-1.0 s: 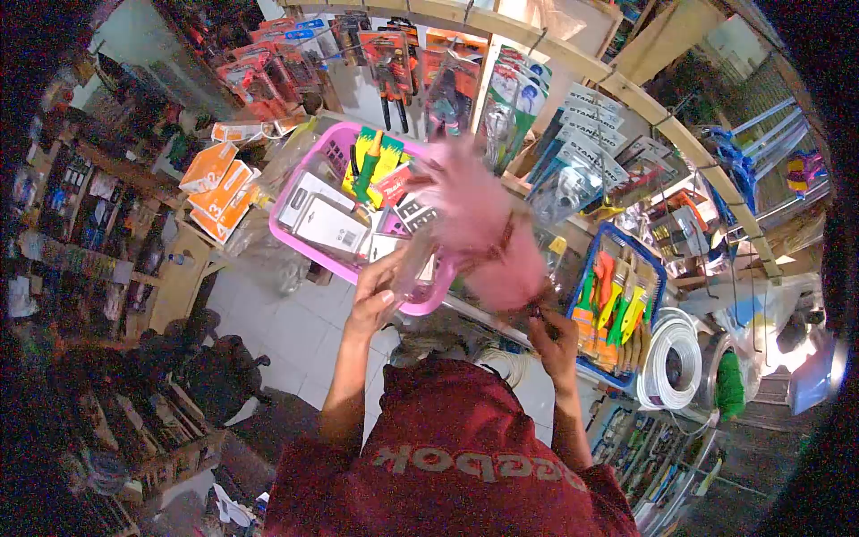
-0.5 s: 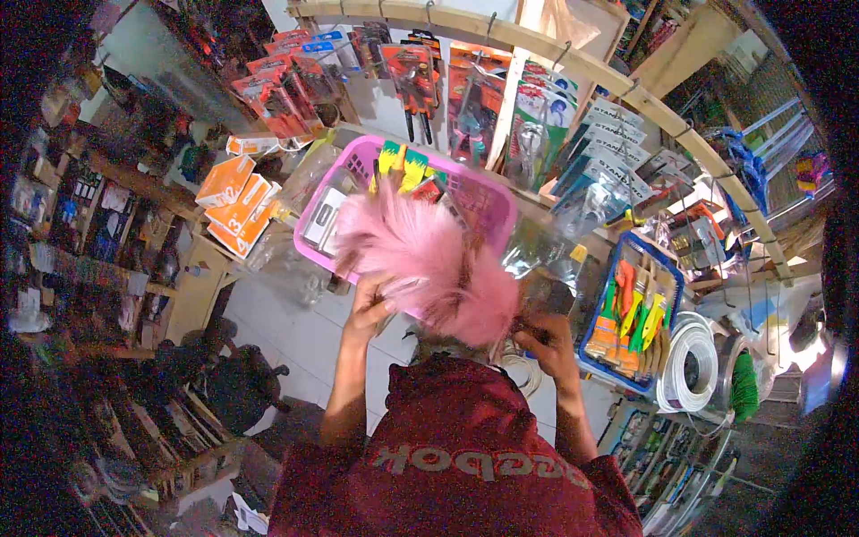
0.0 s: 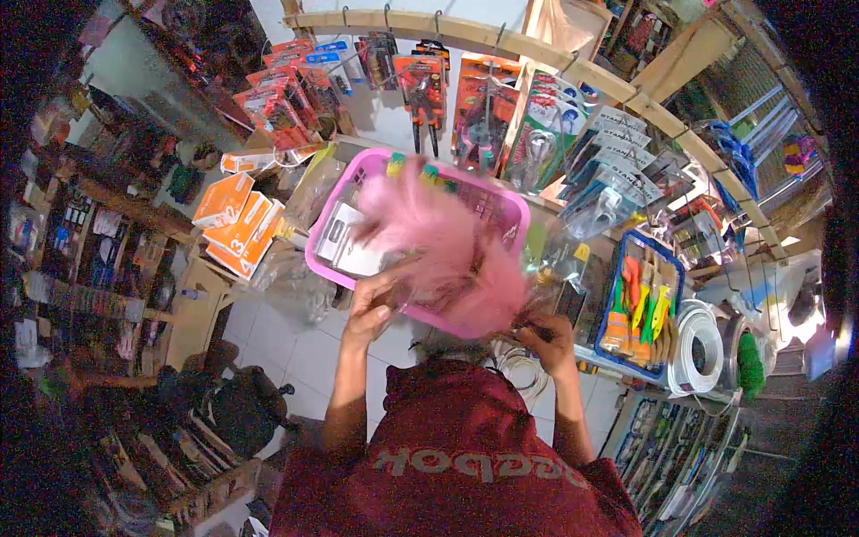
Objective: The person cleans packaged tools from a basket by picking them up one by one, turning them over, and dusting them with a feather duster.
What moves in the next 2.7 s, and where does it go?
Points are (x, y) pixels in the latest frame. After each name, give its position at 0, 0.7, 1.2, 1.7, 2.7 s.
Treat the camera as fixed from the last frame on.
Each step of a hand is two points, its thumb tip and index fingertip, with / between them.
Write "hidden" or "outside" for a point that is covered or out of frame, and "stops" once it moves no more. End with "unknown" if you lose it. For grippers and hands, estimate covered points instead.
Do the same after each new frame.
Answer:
pink feather duster: (446, 252) (450, 275) (473, 315) (481, 339) (513, 256)
flat white-backed tool package: (407, 278) (395, 264) (396, 247) (412, 260) (444, 306)
left hand: (385, 314)/(404, 266) (362, 286)/(379, 244) (373, 265)/(381, 245) (393, 270)/(397, 234) (429, 311)/(435, 285)
right hand: (519, 332)/(523, 331) (498, 346)/(509, 327) (524, 368)/(532, 347) (562, 379)/(565, 357) (592, 330)/(599, 312)

